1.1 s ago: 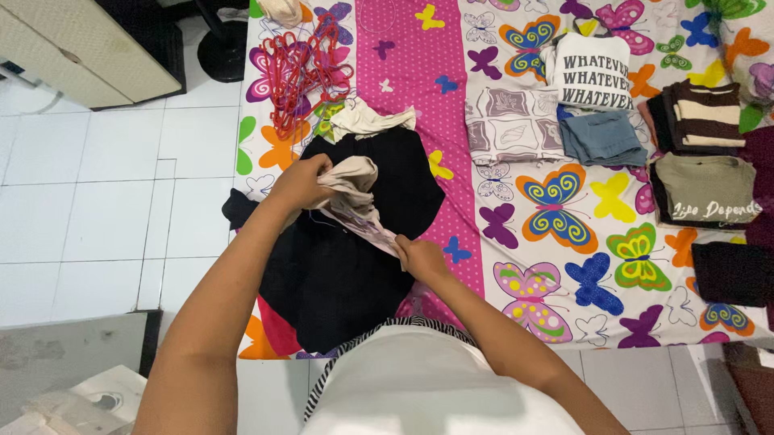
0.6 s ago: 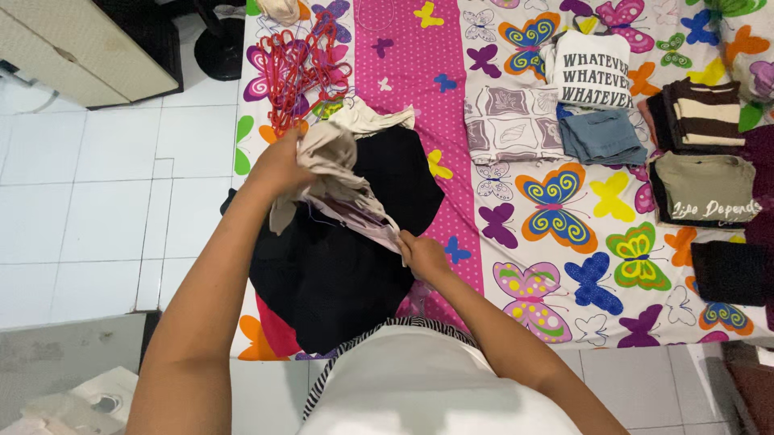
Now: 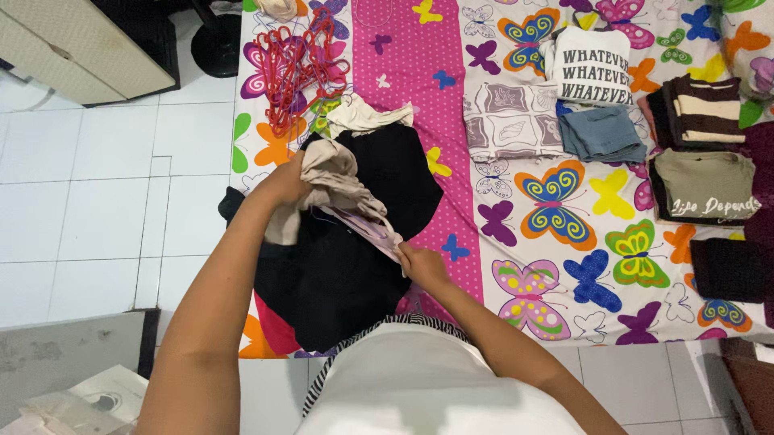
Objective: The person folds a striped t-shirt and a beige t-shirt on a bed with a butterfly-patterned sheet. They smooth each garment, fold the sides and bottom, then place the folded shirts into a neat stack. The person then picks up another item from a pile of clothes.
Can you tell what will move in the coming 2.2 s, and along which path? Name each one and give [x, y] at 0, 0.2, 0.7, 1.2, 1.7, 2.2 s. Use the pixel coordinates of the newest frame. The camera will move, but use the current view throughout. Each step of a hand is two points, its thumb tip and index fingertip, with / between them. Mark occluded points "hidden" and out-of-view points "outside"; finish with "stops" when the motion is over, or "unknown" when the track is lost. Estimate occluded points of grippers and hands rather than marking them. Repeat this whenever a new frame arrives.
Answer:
beige garment: [324, 181] [333, 186] [324, 171] [260, 155] [241, 76] [355, 243]
pale pink shirt: [375, 232] [378, 234] [376, 232] [372, 228] [384, 220] [438, 212]
left hand: [317, 182]/[310, 156] [321, 202]/[315, 173] [314, 180]/[305, 152] [221, 142]/[201, 133] [176, 70]/[86, 27] [352, 219]/[364, 209]
right hand: [398, 251]/[401, 250] [396, 250]/[400, 250] [394, 249]/[399, 250] [410, 251]/[414, 253] [427, 227]/[422, 216] [399, 270]/[397, 238]

